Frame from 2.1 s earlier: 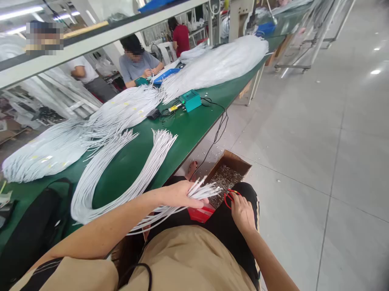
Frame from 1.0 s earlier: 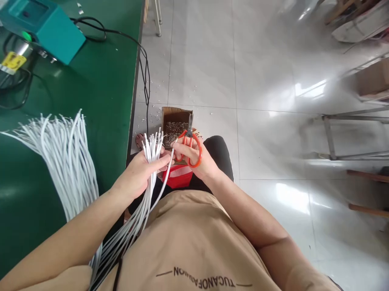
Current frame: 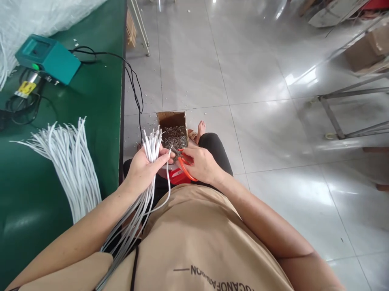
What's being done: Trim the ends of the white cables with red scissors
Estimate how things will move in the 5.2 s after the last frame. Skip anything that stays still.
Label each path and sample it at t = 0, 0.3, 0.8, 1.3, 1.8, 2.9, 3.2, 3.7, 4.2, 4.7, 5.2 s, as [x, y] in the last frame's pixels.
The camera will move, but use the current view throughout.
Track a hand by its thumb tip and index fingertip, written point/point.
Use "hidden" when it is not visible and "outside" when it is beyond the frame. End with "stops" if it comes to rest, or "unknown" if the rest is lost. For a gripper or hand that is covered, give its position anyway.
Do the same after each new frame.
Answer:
bundle of white cables: [143, 204] [141, 202] [141, 202] [142, 196] [141, 194] [140, 194] [140, 193] [141, 192] stops
red scissors: [182, 160] [179, 159] [177, 158] [181, 143] [179, 142] [182, 146] [177, 143] [176, 142] [175, 143] [173, 143] [176, 135]
left hand: [172, 153]/[167, 150] [166, 153]/[163, 151] [166, 153]/[161, 149] [165, 150]/[159, 146] [166, 151]/[164, 139] [164, 148]/[161, 141] [166, 151]/[158, 142] [163, 150]/[158, 144] [165, 152]/[157, 144] [164, 150]/[158, 144] [162, 146]/[159, 146]
right hand: [180, 161]/[189, 165] [177, 160]/[184, 163] [177, 160]/[184, 164] [167, 144]/[166, 146] [164, 145]/[165, 148] [170, 145]/[173, 149] [162, 144]/[163, 147] [163, 146]/[166, 150] [161, 144]/[165, 148] [161, 143]/[162, 147] [162, 134]/[162, 137]

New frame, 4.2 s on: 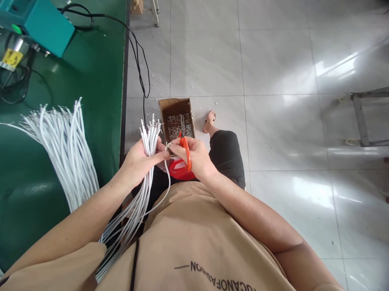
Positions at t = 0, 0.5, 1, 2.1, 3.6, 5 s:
red scissors: [184, 144] [182, 144] [186, 136] [178, 151] [183, 143] [185, 132]
left hand: [171, 153]/[162, 142] [170, 151]/[163, 142] [167, 147]/[164, 145] [166, 146]/[161, 143] [167, 149]/[161, 146] [166, 146]/[164, 143]
right hand: [167, 145]/[171, 148] [167, 144]/[168, 147] [169, 134]/[169, 136] [178, 151]/[183, 155] [167, 144]/[167, 146] [168, 128]/[169, 132]

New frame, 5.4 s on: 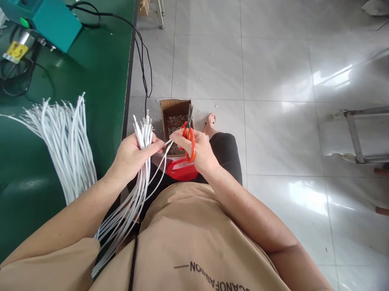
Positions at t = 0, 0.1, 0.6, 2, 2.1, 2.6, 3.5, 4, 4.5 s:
red scissors: [189, 135] [187, 137] [191, 142] [185, 140] [186, 140] [184, 143] [185, 139] [180, 148] [182, 149]
left hand: [163, 142]/[158, 141] [167, 148]/[158, 148] [166, 147]/[154, 148] [167, 146]/[162, 146] [167, 147]/[162, 146] [165, 147]/[158, 152] [166, 143]/[156, 144] [164, 143]/[163, 135] [163, 142]/[161, 137]
right hand: [171, 135]/[174, 143] [169, 138]/[172, 145] [178, 138]/[178, 144] [168, 140]/[168, 141] [168, 141]/[167, 142] [167, 140]/[172, 146] [171, 136]/[175, 147] [181, 146]/[185, 149] [182, 148]/[187, 154]

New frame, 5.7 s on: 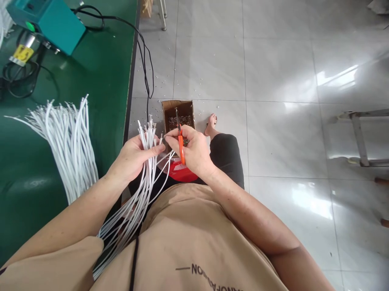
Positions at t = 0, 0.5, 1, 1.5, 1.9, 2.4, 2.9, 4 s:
red scissors: [180, 139] [178, 140] [177, 145] [181, 133] [183, 134] [183, 137] [185, 138] [176, 148]
right hand: [168, 138]/[169, 142] [175, 142]/[183, 147] [174, 146]/[182, 150] [167, 134]/[166, 138] [166, 136]/[170, 144] [166, 136]/[166, 140] [172, 132]/[172, 138] [172, 148]/[179, 153]

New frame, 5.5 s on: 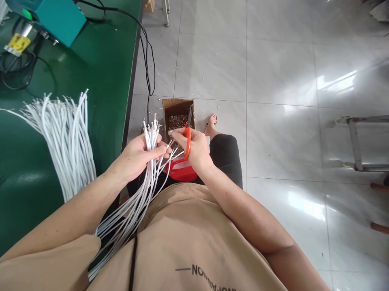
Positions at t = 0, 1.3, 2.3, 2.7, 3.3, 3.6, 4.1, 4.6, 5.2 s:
red scissors: [188, 133] [184, 140] [178, 147] [184, 143] [185, 140] [184, 137] [190, 135] [182, 135] [176, 141]
left hand: [169, 147]/[163, 142] [167, 144]/[157, 140] [165, 144]/[156, 139] [164, 143]/[157, 141] [166, 144]/[159, 141] [168, 144]/[156, 144] [165, 139]/[164, 135] stops
right hand: [173, 133]/[173, 138] [170, 137]/[169, 144] [176, 149]/[183, 153] [174, 144]/[176, 148] [169, 141]/[168, 142] [169, 138]/[169, 142] [175, 133]/[174, 131] [167, 134]/[166, 138] [173, 142]/[179, 147]

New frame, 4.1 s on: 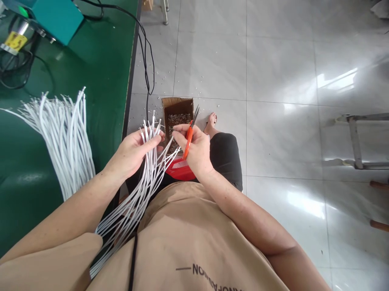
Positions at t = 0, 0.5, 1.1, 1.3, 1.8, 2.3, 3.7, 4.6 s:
red scissors: [190, 134] [181, 134] [176, 140] [176, 141] [183, 138] [183, 134] [181, 133] [175, 143]
left hand: [164, 138]/[163, 134] [164, 138]/[157, 137] [164, 139]/[161, 136] [162, 139]/[161, 138] [161, 138]/[161, 137] [162, 140]/[159, 135] [166, 142]/[151, 143] [164, 139]/[162, 137]
right hand: [174, 131]/[174, 130] [167, 133]/[165, 137] [172, 141]/[178, 146] [174, 141]/[180, 145] [174, 137]/[175, 142] [167, 134]/[166, 137] [159, 135]/[160, 140] [172, 143]/[179, 148]

